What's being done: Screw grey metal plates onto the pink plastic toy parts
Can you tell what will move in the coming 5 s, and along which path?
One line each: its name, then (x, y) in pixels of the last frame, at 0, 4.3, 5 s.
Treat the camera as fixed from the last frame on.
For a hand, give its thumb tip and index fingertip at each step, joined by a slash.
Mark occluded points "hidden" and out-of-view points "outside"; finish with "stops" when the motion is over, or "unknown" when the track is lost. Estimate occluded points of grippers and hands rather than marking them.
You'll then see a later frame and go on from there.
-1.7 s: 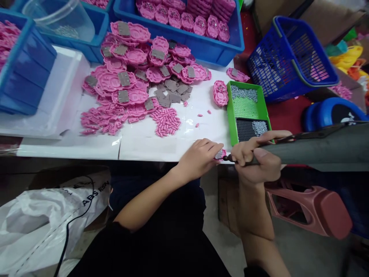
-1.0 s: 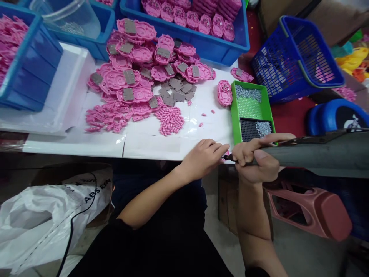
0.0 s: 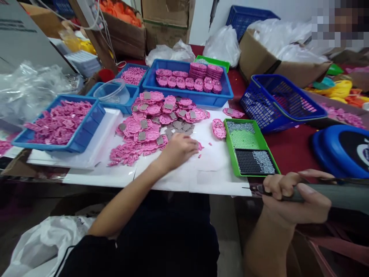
pink toy shell with grey plate: (196, 145) (199, 128) (199, 128)
left hand: (198, 152)/(197, 153) (203, 166)/(206, 167) (188, 190)/(196, 178)

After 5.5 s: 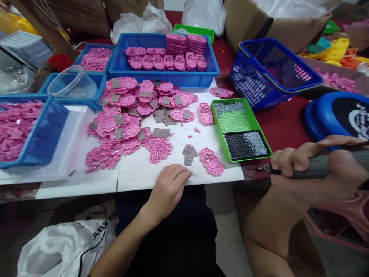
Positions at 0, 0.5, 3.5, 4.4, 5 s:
dark grey electric screwdriver: (323, 165) (315, 165) hidden (278, 164) (277, 166)
pink toy shell: (211, 162) (211, 162) (219, 177) stops
grey metal plate: (193, 163) (207, 154) (215, 170) (218, 171) hidden
left hand: (186, 175)/(195, 173) (205, 154)/(205, 153) (219, 176)/(223, 172) stops
right hand: (323, 156)/(322, 143) (306, 160)/(313, 147) unknown

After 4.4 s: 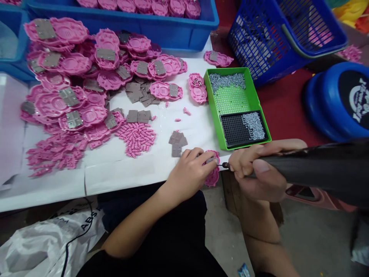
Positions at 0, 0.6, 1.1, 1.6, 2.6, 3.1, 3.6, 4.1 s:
dark grey electric screwdriver: (306, 168) (311, 176) (317, 166) outside outside (358, 191) (329, 181) hidden
left hand: (210, 167)/(216, 162) (211, 165)/(216, 161) (210, 164)/(216, 161) (208, 170)/(217, 168) (213, 171)/(223, 164) (217, 167)/(220, 165) (218, 168)/(220, 161) (211, 165)/(215, 154)
right hand: (253, 161)/(267, 154) (247, 179)/(255, 168) (269, 169)/(280, 152) (334, 93)/(345, 93) (366, 99)/(341, 97) (310, 183)/(326, 174) (277, 171)/(292, 161) unknown

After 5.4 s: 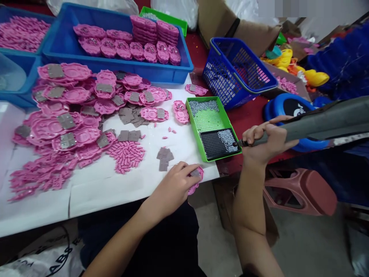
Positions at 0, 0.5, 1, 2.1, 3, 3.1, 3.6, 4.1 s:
dark grey electric screwdriver: hidden hidden (254, 163) (270, 160) (281, 122) (281, 122) (303, 153) hidden
pink toy shell: (195, 179) (201, 173) stops
left hand: (192, 181)/(202, 180) (199, 181)/(204, 175) (198, 179)/(204, 159) (200, 178)/(204, 172) (199, 178)/(204, 173) (199, 179)/(204, 173) (198, 181)/(201, 154) (197, 179)/(198, 150)

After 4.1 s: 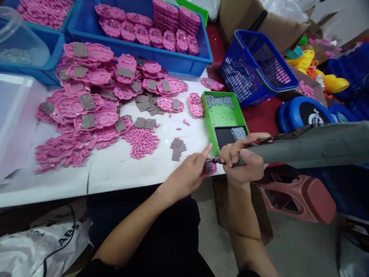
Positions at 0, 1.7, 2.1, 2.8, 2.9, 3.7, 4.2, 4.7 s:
pink toy shell: (209, 167) (171, 136) (170, 133) (167, 129) stops
grey metal plate: (209, 167) hidden hidden (172, 125) stops
black screw tray: (231, 137) (231, 137) (231, 137) (233, 139) (234, 138) (183, 140) (148, 156) (162, 169)
left hand: (207, 172)/(213, 143) (171, 141)/(177, 123) (188, 134)/(190, 127) (225, 128)/(227, 125) (225, 126)/(229, 125) (167, 136)/(166, 139) (129, 167)/(130, 158) (144, 181)/(144, 169)

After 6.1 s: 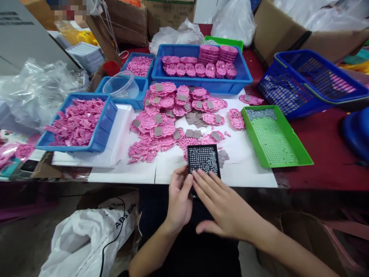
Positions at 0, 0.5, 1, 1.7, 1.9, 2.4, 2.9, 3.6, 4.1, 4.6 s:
black screw tray: (204, 165) (211, 174) (216, 182) (218, 164) (223, 163) (222, 165) (222, 162) (225, 142) (227, 140) (232, 146)
left hand: (194, 175)/(189, 169) (200, 177)/(196, 171) (203, 178)/(199, 174) (209, 160)/(204, 158) (214, 159)/(208, 158) (213, 161)/(208, 157) (213, 159)/(209, 153) (217, 139)/(212, 134) (215, 137)/(214, 131) (220, 140)/(219, 132)
right hand: (196, 228)/(192, 178) (211, 231)/(200, 187) (224, 229)/(204, 196) (217, 197)/(215, 168) (226, 189)/(240, 161) (229, 184)/(236, 157) (226, 188)/(227, 159) (215, 179)/(213, 149) (219, 176)/(216, 150) (223, 175)/(214, 150)

